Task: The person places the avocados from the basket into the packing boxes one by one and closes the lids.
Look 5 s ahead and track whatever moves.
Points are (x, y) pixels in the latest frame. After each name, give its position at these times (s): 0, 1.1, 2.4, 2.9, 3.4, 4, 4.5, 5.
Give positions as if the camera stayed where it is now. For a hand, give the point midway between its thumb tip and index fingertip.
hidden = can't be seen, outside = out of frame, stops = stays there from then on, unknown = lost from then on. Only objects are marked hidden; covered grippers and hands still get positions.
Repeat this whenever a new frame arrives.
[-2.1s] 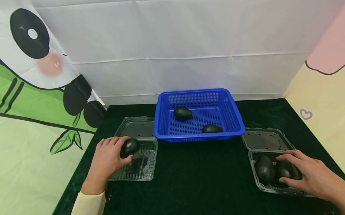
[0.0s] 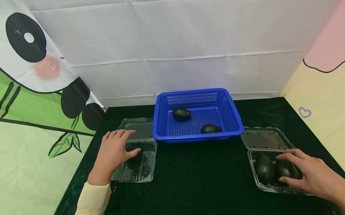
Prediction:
left hand: (133, 140) (175, 121) (205, 117) (211, 119) (210, 126) (212, 129) (207, 129) (205, 126)
right hand: (271, 169) (255, 141) (239, 127) (239, 129) (239, 129) stops

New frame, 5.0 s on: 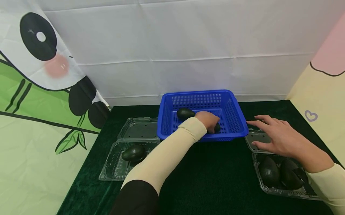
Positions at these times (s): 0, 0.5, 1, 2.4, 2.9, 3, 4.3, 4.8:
dark green avocado: (216, 128) (205, 116) (193, 111) (146, 117) (139, 128) (139, 130) (153, 147) (153, 149)
left hand: (209, 127) (200, 117) (189, 113) (144, 117) (138, 128) (138, 130) (149, 147) (148, 150)

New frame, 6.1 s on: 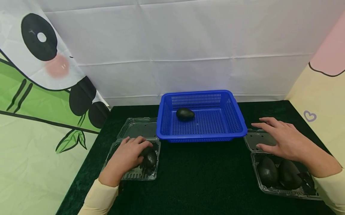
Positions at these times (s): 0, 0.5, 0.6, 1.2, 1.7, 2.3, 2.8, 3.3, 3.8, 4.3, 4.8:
dark green avocado: (149, 158) (149, 161) (147, 165) stops
left hand: (144, 152) (143, 149) (143, 148) (147, 134) (158, 121) (174, 112) (179, 108) (181, 106) (185, 107) (186, 109) (185, 111)

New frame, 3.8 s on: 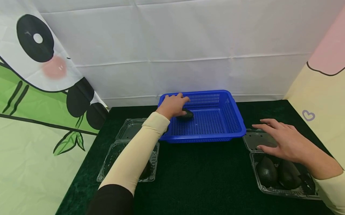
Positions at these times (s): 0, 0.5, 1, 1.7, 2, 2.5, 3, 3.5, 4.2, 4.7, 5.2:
dark green avocado: (186, 115) (186, 115) (187, 115) (187, 115) (187, 115) (187, 117) (187, 117) (184, 113) (182, 110) (170, 112) (149, 120)
left hand: (184, 107) (184, 110) (184, 112) (182, 115) (182, 116) (181, 117) (181, 117) (180, 114) (178, 111) (166, 113) (146, 120)

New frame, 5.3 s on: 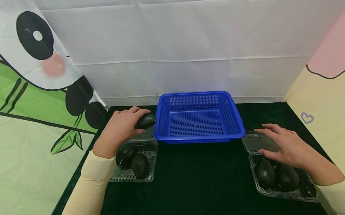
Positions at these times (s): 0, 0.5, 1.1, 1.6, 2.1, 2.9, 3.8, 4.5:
dark green avocado: (146, 121) (133, 130) (123, 142) (122, 152) (120, 158) (119, 163) (124, 172) (124, 172)
left hand: (143, 122) (131, 130) (122, 142) (119, 154) (118, 159) (117, 164) (120, 158) (136, 148)
right hand: (251, 141) (252, 141) (253, 141) (253, 141) (253, 141) (253, 142) (255, 143) (264, 143)

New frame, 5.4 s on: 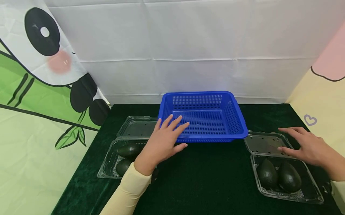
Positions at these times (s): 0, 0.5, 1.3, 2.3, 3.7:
left hand: (184, 134) (204, 130) unknown

